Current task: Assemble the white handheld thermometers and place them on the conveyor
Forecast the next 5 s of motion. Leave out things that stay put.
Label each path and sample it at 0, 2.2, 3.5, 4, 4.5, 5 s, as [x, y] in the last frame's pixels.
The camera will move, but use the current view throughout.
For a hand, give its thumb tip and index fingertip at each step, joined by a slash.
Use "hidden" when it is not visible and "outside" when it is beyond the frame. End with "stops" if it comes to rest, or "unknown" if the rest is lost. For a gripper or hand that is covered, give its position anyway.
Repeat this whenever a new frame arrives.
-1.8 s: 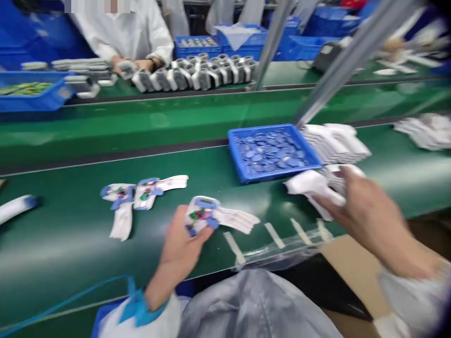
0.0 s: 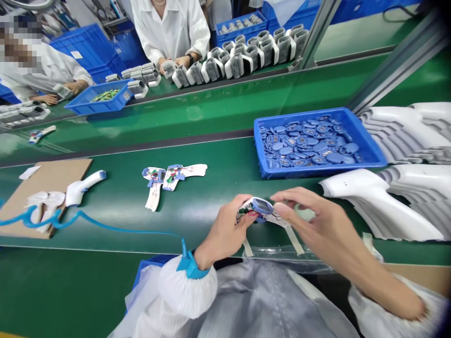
white thermometer body with circuit board: [262, 211] [266, 216] [243, 223] [249, 204] [236, 206] [216, 207]
white thermometer cover shell: [373, 194] [264, 219] hidden [254, 199] [242, 204] [224, 201]
left hand: [257, 211]/[259, 205] [271, 231]/[258, 211] [250, 223]/[246, 209] [258, 216]/[249, 202] [233, 209]/[228, 196] [228, 194]/[224, 193]
right hand: [276, 204]/[274, 207] [280, 229]/[270, 224] [232, 184]/[246, 214] [249, 173]/[247, 198] [279, 145]/[275, 146] [281, 147]/[273, 142]

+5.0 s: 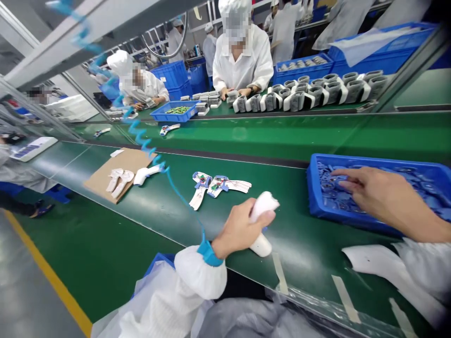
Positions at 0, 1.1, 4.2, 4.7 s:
white thermometer body with circuit board: [261, 225] [279, 242] [310, 127] [310, 127]
white thermometer body with circuit board: [169, 129] [169, 129] [226, 122] [247, 123]
white thermometer cover shell: [261, 223] [279, 244] [310, 125] [310, 125]
left hand: [278, 217]/[270, 215] [265, 211]/[260, 232] [241, 123]/[235, 122] [245, 131]/[244, 134]
right hand: [343, 187]/[334, 179] [286, 247]/[280, 242] unknown

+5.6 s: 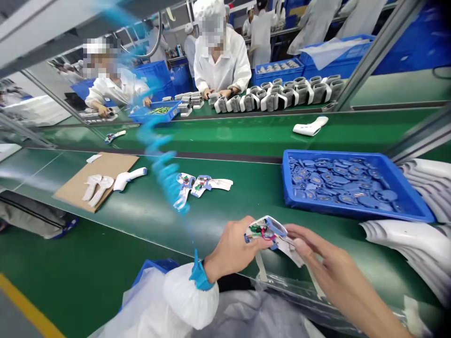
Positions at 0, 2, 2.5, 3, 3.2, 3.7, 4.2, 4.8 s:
white thermometer body with circuit board: [273, 235] hidden hidden [262, 228] [276, 236] [289, 241] [284, 242] [269, 238]
white thermometer cover shell: [416, 239] hidden hidden [292, 240] [275, 240] [286, 239] [279, 244] [270, 242]

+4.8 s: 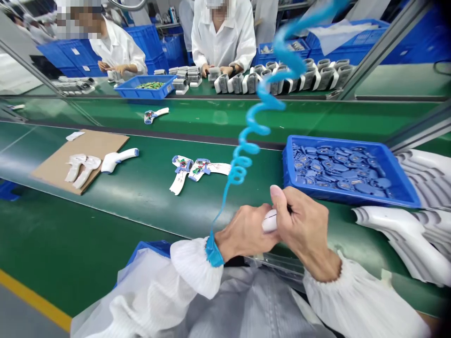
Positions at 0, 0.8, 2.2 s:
white thermometer body with circuit board: [271, 220] [276, 203] [285, 189]
white thermometer cover shell: [270, 223] [276, 205] [284, 192]
left hand: [282, 231]/[274, 218] [286, 216]/[274, 207] [292, 201]/[290, 189]
right hand: [274, 188]/[283, 214] [286, 168]/[279, 192] [311, 182]/[293, 173]

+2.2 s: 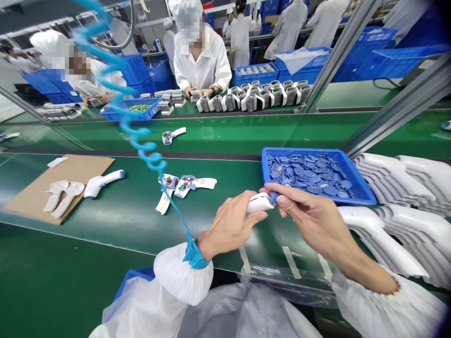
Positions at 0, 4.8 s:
white thermometer body with circuit board: [258, 202] [268, 124]
white thermometer body with circuit board: [173, 135] [252, 229]
white thermometer cover shell: [258, 205] [268, 123]
white thermometer cover shell: [373, 225] [284, 236]
left hand: [265, 212]/[264, 200] [261, 224]/[259, 223]
right hand: [275, 194]/[263, 186] [291, 241]/[292, 231]

